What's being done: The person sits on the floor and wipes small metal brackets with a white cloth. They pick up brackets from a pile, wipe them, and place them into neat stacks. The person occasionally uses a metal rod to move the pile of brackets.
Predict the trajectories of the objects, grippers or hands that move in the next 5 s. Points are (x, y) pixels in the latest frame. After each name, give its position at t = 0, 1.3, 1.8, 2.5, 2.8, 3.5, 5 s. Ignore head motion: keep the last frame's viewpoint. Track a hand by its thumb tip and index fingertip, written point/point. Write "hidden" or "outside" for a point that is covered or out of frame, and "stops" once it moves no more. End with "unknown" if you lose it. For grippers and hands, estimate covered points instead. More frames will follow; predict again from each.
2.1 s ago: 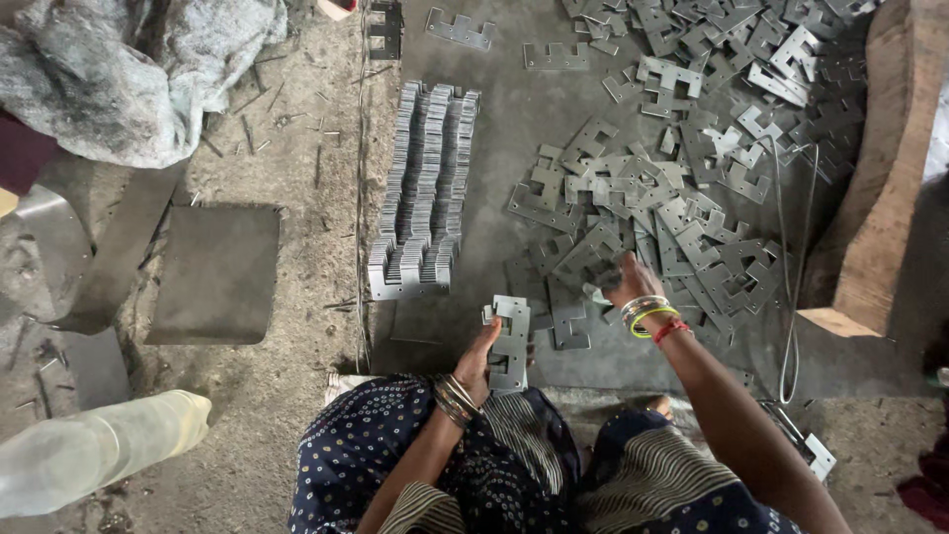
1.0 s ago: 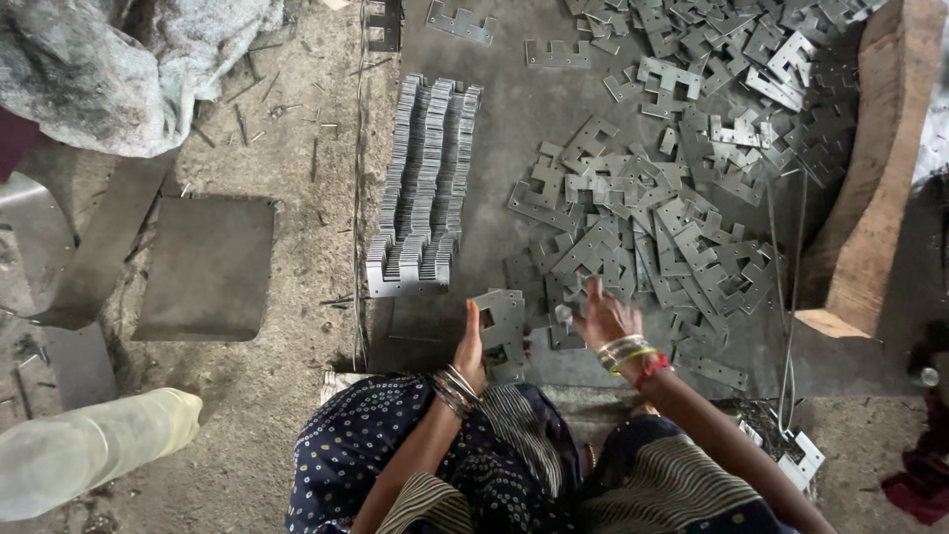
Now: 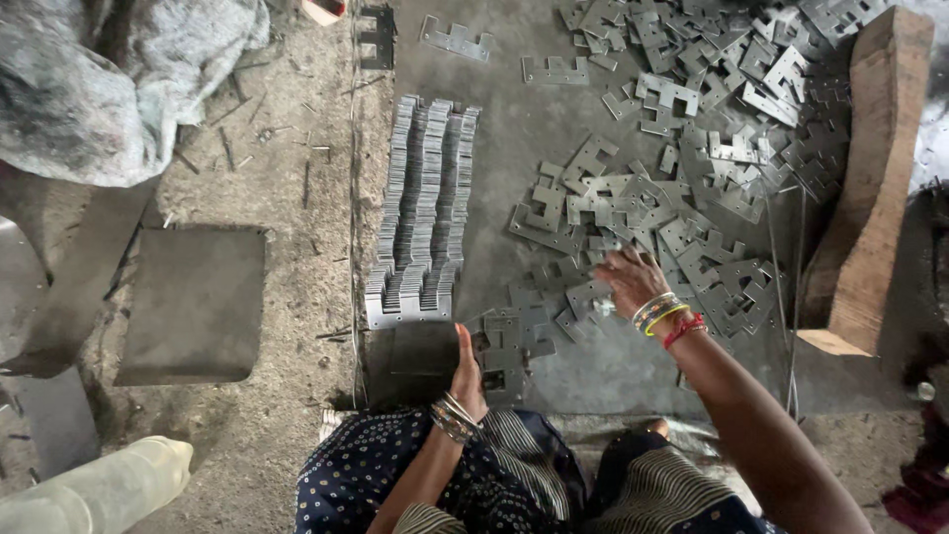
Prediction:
stack of E-shaped metal brackets: (501, 357) (501, 362) (511, 348) (510, 329) (513, 340) (516, 348) (521, 342)
small white cloth: (602, 301) (582, 301) (543, 319) (519, 339) (637, 298) (578, 320) (549, 333)
left hand: (453, 333)/(485, 332) (472, 328)/(505, 334) (483, 318)/(518, 325) (474, 318)/(504, 323) (483, 319)/(484, 313) (488, 324)/(493, 312) (477, 319)/(500, 315)
right hand: (613, 288)/(592, 273) (588, 283)/(564, 264) (552, 314)/(558, 300) (523, 348)/(526, 316) (641, 296)/(650, 281) (598, 320)/(591, 297) (555, 320)/(570, 308)

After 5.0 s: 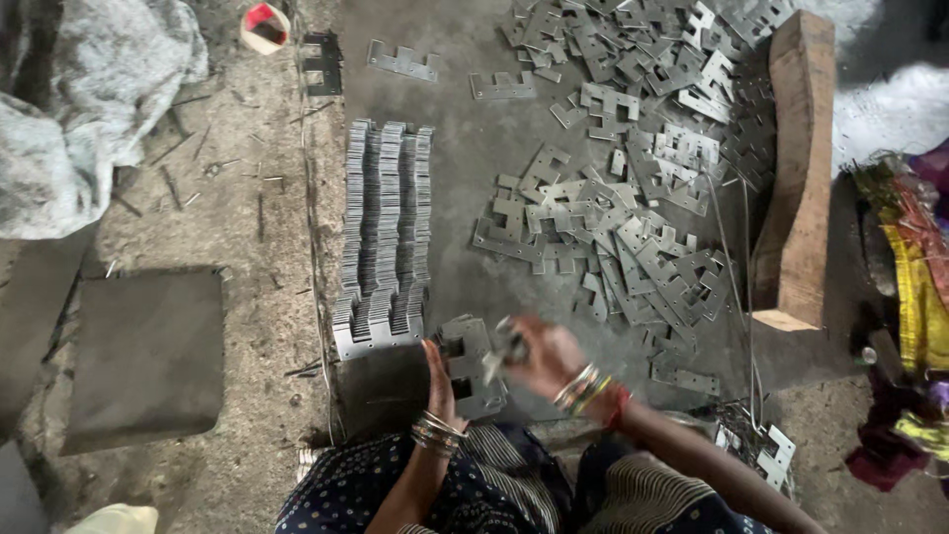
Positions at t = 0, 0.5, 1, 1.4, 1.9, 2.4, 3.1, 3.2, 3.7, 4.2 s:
stack of E-shaped metal brackets: (472, 366) (478, 370) (483, 370) (481, 375) (485, 376) (487, 379) (485, 370) (485, 369) (485, 374) (482, 377)
small white cloth: (498, 356) (623, 270) (593, 304) (590, 305) (583, 312) (587, 293) (564, 302) (575, 313) (603, 306) (578, 329)
left hand: (423, 349)/(447, 340) (453, 342)/(475, 343) (465, 346)/(476, 344) (465, 349)/(487, 353) (486, 366)/(488, 359) (486, 362)/(492, 356) (482, 358)/(495, 360) (479, 354)/(494, 359) (474, 360)/(490, 364) (470, 371)/(484, 372)
right hand: (502, 343)/(516, 327) (628, 272)/(641, 246) (605, 306)/(599, 288) (611, 308)/(610, 281) (597, 342)/(587, 321) (569, 309)/(598, 276) (572, 307)/(591, 288) (574, 327)/(581, 310) (607, 308)/(620, 274) (591, 343)/(586, 323)

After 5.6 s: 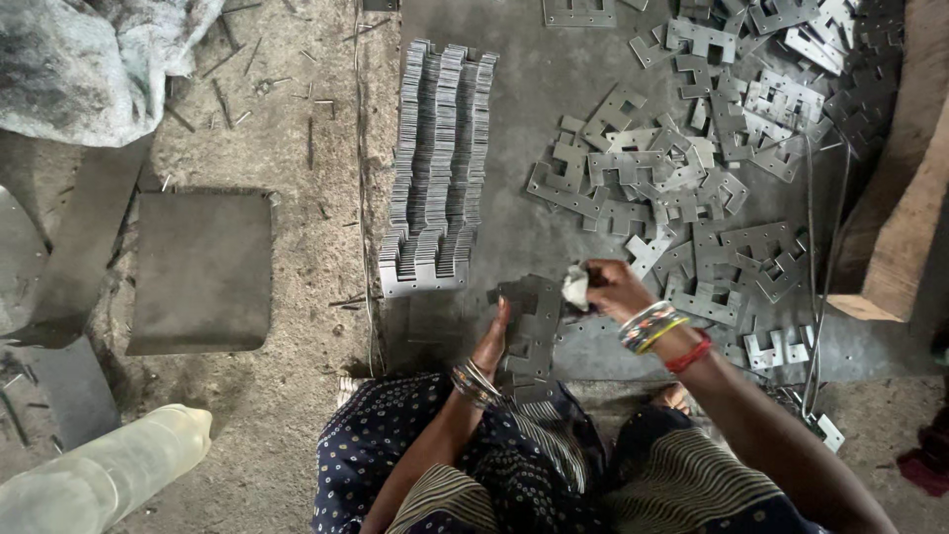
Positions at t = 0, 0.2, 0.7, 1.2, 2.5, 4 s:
stack of E-shaped metal brackets: (529, 334) (527, 335) (530, 335) (530, 325) (522, 328) (542, 315)
small white cloth: (577, 286) (585, 282) (574, 287) (605, 299) (601, 283) (581, 288)
left hand: (500, 304)/(509, 294) (501, 309)/(519, 306) (518, 316)/(530, 317) (502, 307)/(508, 297) (502, 309)/(520, 314) (492, 290)/(502, 268)
right hand: (576, 292)/(569, 278) (588, 290)/(580, 276) (570, 293)/(562, 286) (616, 309)/(610, 305) (596, 314)/(600, 279) (556, 352)/(588, 293)

